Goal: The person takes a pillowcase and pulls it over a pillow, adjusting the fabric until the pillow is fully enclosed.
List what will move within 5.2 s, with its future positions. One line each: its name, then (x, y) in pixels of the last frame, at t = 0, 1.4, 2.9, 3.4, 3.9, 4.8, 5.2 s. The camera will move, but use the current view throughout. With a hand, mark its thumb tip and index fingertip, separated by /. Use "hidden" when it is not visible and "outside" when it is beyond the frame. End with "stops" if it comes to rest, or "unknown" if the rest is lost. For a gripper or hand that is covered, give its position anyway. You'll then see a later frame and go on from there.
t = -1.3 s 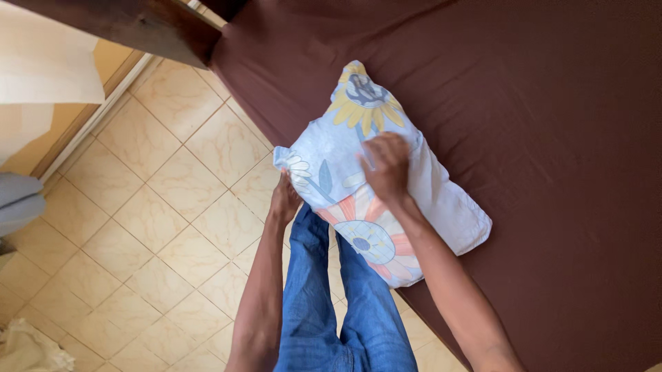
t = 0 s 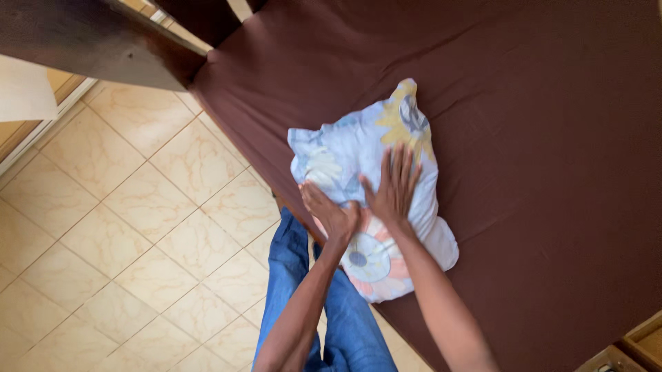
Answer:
pillow in floral pillowcase: (370, 188) (372, 177) (385, 210) (395, 197) (379, 197) (395, 200) (308, 126)
left hand: (349, 199)/(310, 184) (399, 192)/(410, 167) (376, 164)/(370, 124) (382, 213)/(387, 180) (374, 196)/(362, 171) (328, 212)/(324, 197) (222, 206)/(244, 182)
right hand: (361, 176)/(390, 147) (414, 192)/(443, 185) (385, 158)/(400, 150) (399, 199)/(434, 191) (377, 194)/(414, 178) (442, 248)/(442, 233) (401, 220)/(400, 200)

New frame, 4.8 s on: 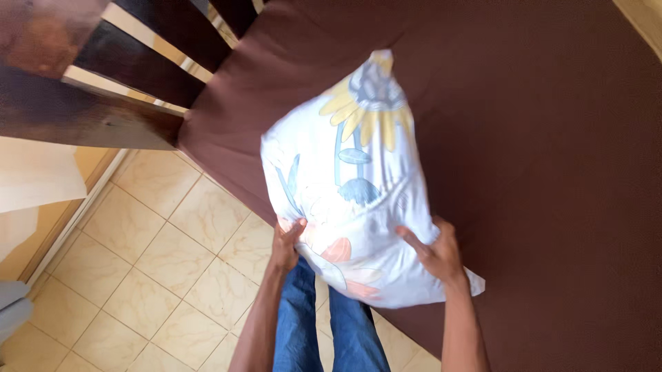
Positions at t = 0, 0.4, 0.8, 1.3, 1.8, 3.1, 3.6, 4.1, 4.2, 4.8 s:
pillow in floral pillowcase: (357, 196) (246, 147) (276, 119) (265, 120) (260, 123) (249, 120) (299, 135) (281, 110) (273, 100) (251, 96)
left hand: (302, 219)/(301, 207) (201, 227)/(222, 204) (234, 230)/(210, 224) (286, 184)/(253, 175) (278, 174)/(236, 182) (395, 274)/(401, 270) (221, 134)/(221, 138) (223, 213)/(212, 202) (217, 209)/(203, 199) (261, 195)/(207, 198)
right hand: (397, 231)/(400, 219) (349, 211)/(340, 192) (337, 243)/(337, 224) (287, 167)/(292, 133) (288, 164)/(294, 124) (219, 149)/(197, 124) (395, 124)/(406, 118) (385, 95)/(391, 78) (373, 72)/(380, 51) (338, 125)/(355, 95)

